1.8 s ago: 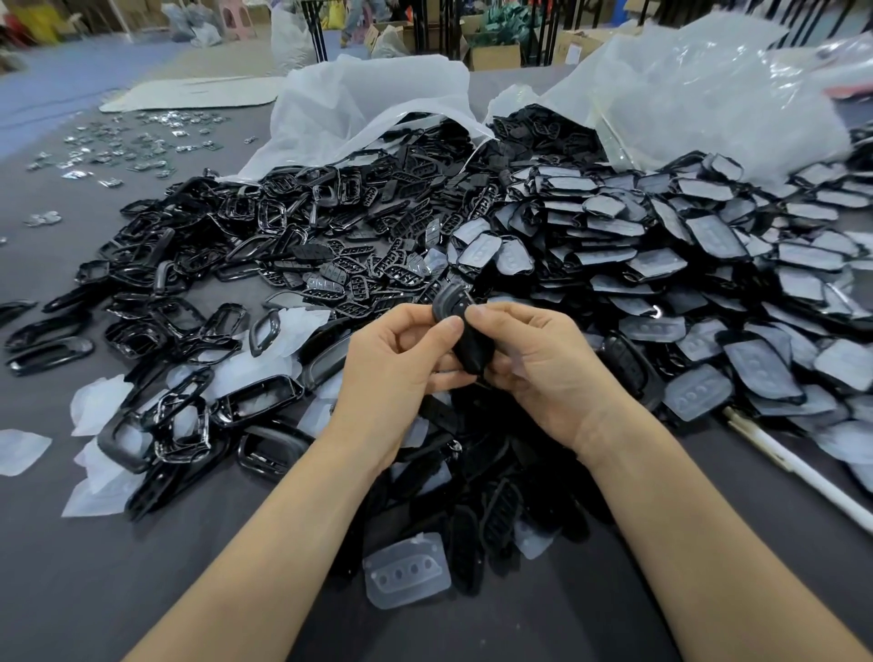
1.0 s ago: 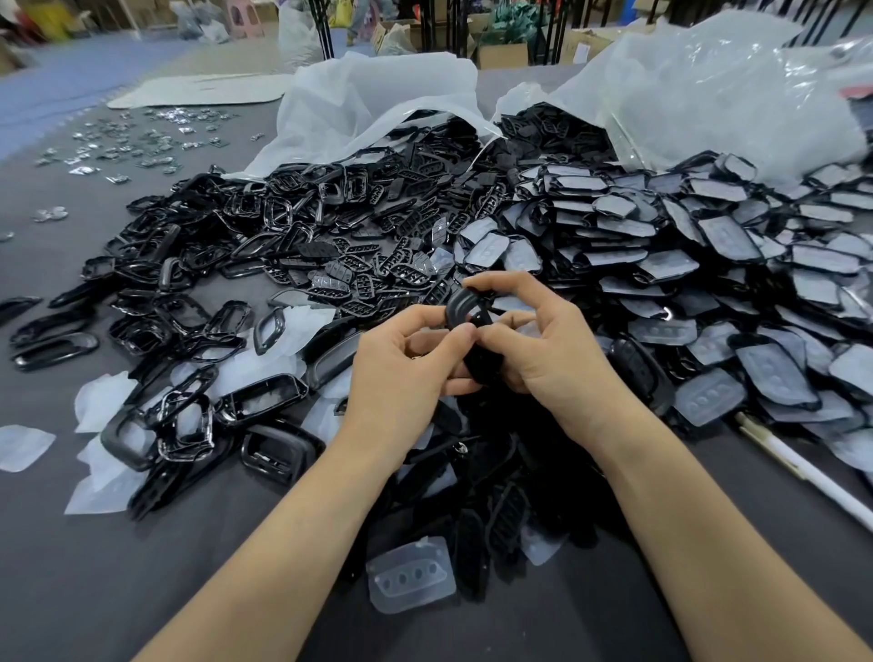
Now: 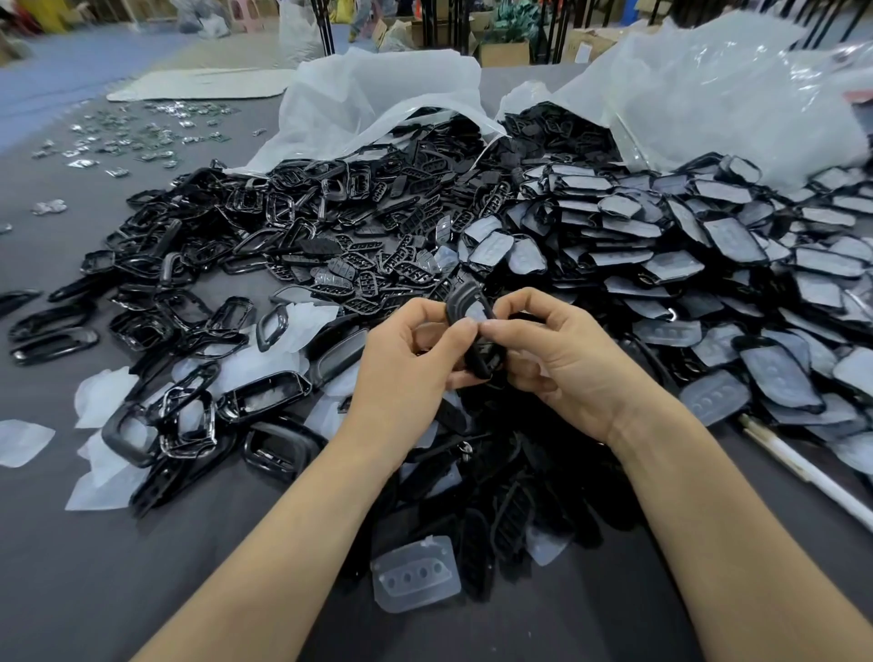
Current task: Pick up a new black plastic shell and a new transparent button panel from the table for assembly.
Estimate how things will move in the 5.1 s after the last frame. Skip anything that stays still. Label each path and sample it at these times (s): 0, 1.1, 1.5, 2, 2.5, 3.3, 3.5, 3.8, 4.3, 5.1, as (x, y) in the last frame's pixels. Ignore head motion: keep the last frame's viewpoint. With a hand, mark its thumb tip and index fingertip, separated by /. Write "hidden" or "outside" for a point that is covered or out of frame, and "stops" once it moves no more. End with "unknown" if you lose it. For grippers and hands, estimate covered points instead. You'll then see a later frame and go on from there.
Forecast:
black plastic key fob shell: (476, 332) (466, 311) (472, 321) (471, 324) (475, 324) (477, 327) (473, 325) (475, 317) (493, 333) (469, 330)
left hand: (471, 321)/(476, 325) (455, 307)/(465, 292) (467, 315)/(479, 298) (465, 321)/(476, 305) (472, 322)/(481, 300) (474, 327)/(483, 306) (467, 323)/(476, 304) (467, 311)/(474, 300) (467, 315)/(482, 307) (463, 332)/(465, 305)
right hand: (482, 330)/(495, 322) (476, 327)/(486, 324) (470, 322)/(483, 321) (465, 340)/(473, 332) (474, 330)/(473, 324) (476, 325)/(479, 321) (475, 326)/(481, 323) (491, 314)/(489, 312) (491, 340)/(494, 334) (465, 352)/(473, 337)

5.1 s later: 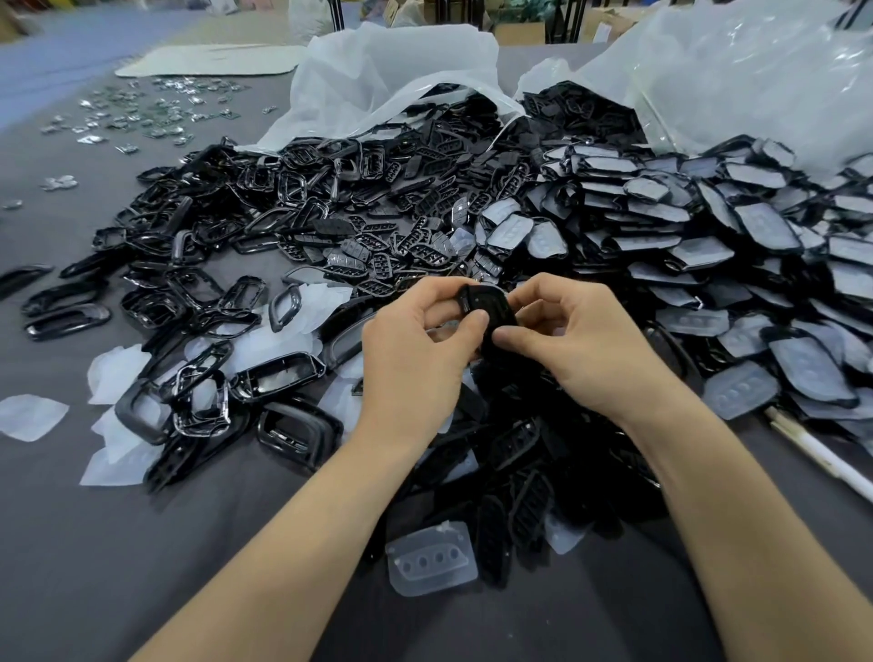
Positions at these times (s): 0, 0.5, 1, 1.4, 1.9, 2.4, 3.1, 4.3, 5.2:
black plastic key fob shell: (488, 314) (489, 317) (496, 321) (504, 324) (530, 355) (474, 299) (489, 310) (497, 320) (521, 319)
transparent button panel: hidden hidden hidden (577, 317) (571, 321) (522, 280) (532, 278) (512, 320) (524, 314)
left hand: (482, 316)/(485, 287) (487, 318)/(509, 308) (494, 334)/(524, 309) (501, 323)/(518, 315) (534, 353)/(560, 345) (473, 294)/(495, 293) (488, 305)/(513, 303) (501, 328)/(525, 306) (522, 329)/(543, 295)
right hand: (483, 337)/(493, 321) (489, 333)/(495, 322) (496, 308)/(505, 325) (632, 259)/(575, 231) (618, 269)/(553, 213) (571, 294)/(550, 242) (543, 280)/(552, 262) (506, 290)/(511, 292) (512, 289)/(549, 272)

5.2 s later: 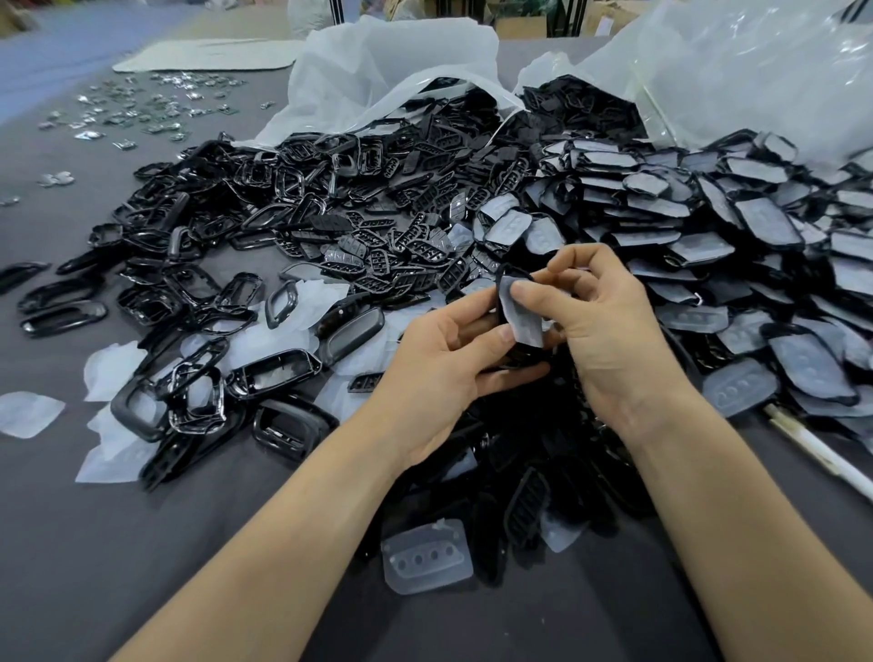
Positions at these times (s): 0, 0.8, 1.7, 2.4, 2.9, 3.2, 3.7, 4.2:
black plastic key fob shell: (518, 317) (515, 321) (527, 329) (517, 332) (509, 333) (507, 327) stops
transparent button panel: (521, 311) (515, 317) (527, 326) (518, 328) (505, 332) (505, 318) stops
left hand: (518, 327)/(540, 292) (508, 334)/(534, 286) (527, 351)/(517, 265) (507, 328)/(517, 246) (526, 351)/(530, 347) (523, 340)/(525, 334) (520, 340)/(517, 327) (522, 336)/(527, 337)
right hand: (509, 286)/(546, 269) (506, 289)/(510, 278) (510, 291)/(516, 294) (502, 290)/(509, 298) (504, 294)/(512, 302) (516, 303)/(511, 289) (523, 311)/(513, 301) (531, 307)/(514, 296)

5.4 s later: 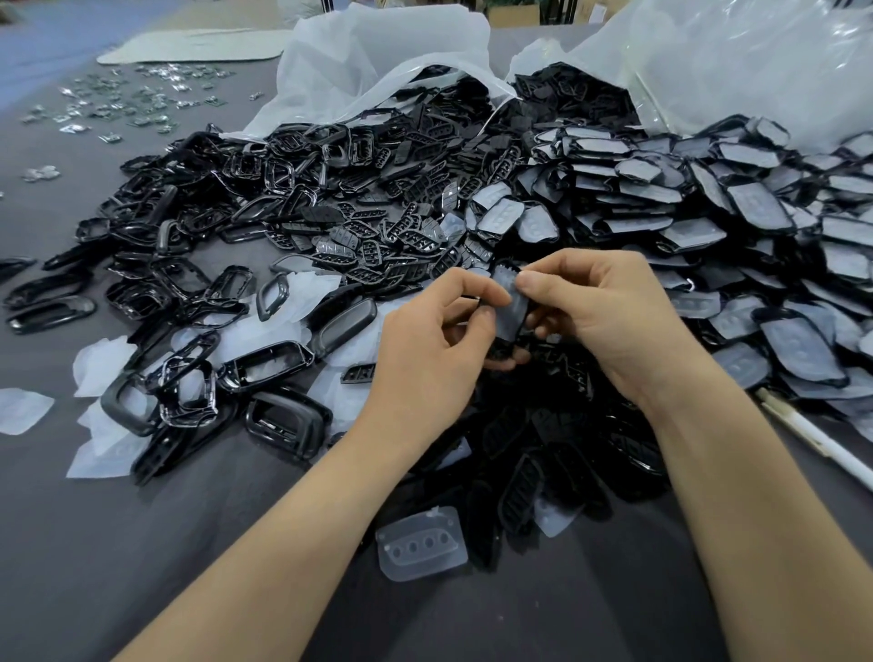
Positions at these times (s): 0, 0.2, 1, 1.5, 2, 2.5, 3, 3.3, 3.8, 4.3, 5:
black plastic key fob shell: (506, 307) (498, 314) (490, 338) (494, 334) (477, 319) (483, 318) (482, 305) (487, 306) (477, 312) (476, 313) (486, 326)
transparent button panel: (507, 303) (501, 312) (494, 341) (500, 335) (483, 319) (489, 318) (490, 304) (493, 306) (481, 311) (480, 312) (489, 326)
left hand: (482, 311)/(506, 310) (471, 312)/(501, 313) (471, 321)/(504, 339) (475, 315)/(490, 311) (457, 301)/(463, 301) (463, 296)/(470, 298) (461, 286)/(469, 287) (472, 286)/(480, 287) (494, 326)/(492, 293) (492, 318)/(485, 300) (478, 328)/(494, 318)
right hand: (514, 280)/(515, 285) (518, 313)/(506, 279) (493, 352)/(492, 337) (496, 349)/(500, 329) (479, 324)/(480, 303) (491, 332)/(488, 309) (515, 297)/(499, 292) (507, 313)/(509, 294) (501, 302)/(500, 294) (497, 308)/(491, 295) (489, 348)/(495, 329)

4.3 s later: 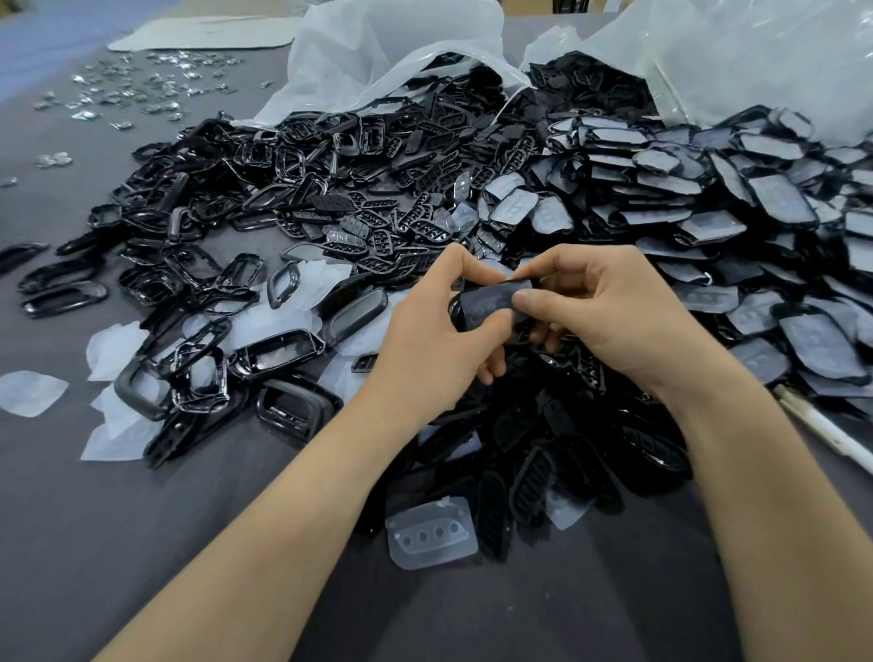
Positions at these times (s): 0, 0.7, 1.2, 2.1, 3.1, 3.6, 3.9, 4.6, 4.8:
black plastic key fob shell: (490, 304) (499, 318) (500, 316) (497, 295) (494, 315) (504, 302) (504, 302) (502, 292) (503, 294)
transparent button panel: (494, 303) (502, 318) (506, 316) (501, 293) (491, 310) (503, 294) (504, 294) (504, 285) (506, 286)
left hand: (506, 309)/(499, 290) (491, 320)/(508, 309) (500, 312)/(516, 299) (501, 297)/(516, 270) (493, 289)/(485, 287) (508, 290)/(508, 287) (498, 293)/(514, 288) (505, 293)/(486, 319) (502, 298)/(484, 321)
right hand: (511, 300)/(505, 286) (502, 340)/(507, 321) (509, 349)/(510, 318) (521, 289)/(519, 291) (507, 284)/(503, 282) (512, 280)/(509, 278) (510, 287)/(514, 281) (517, 281)/(517, 288) (520, 285)/(514, 283)

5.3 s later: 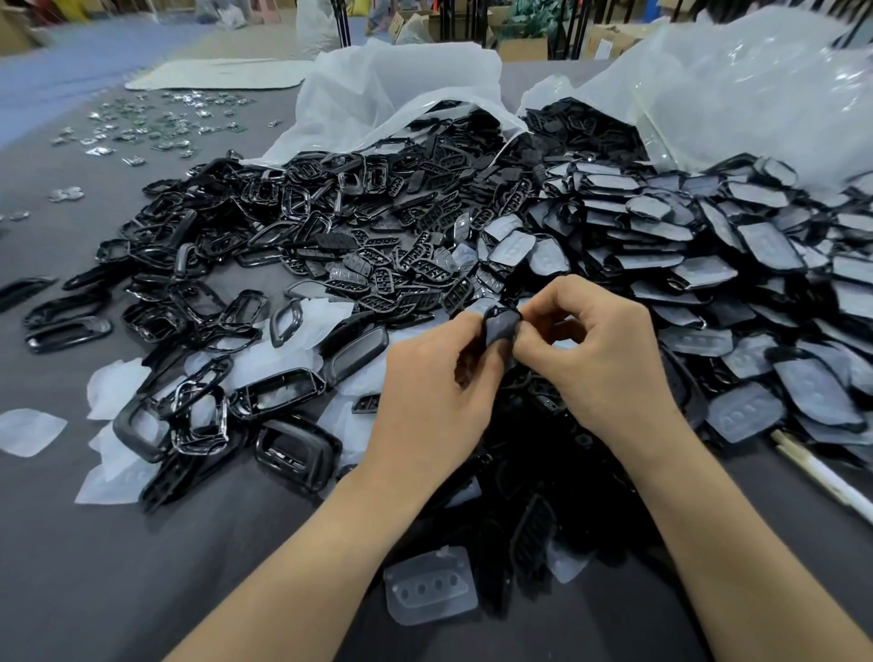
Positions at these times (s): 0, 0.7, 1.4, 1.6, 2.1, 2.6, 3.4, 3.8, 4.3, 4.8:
left hand: (501, 338)/(479, 366) (494, 347)/(480, 361) (495, 347)/(480, 366) (503, 338)/(484, 364) (507, 332)/(494, 348) (508, 346)/(488, 369) (503, 349)/(484, 367) (511, 356)/(515, 297) (529, 353)/(544, 302) (537, 364)/(549, 260)
right hand: (512, 327)/(517, 327) (528, 322)/(529, 327) (515, 337)/(526, 332) (515, 334)/(520, 334) (526, 319)/(513, 318) (519, 333)/(519, 337) (517, 335)/(527, 335) (521, 326)/(523, 326) (518, 337)/(546, 358) (533, 313)/(534, 339)

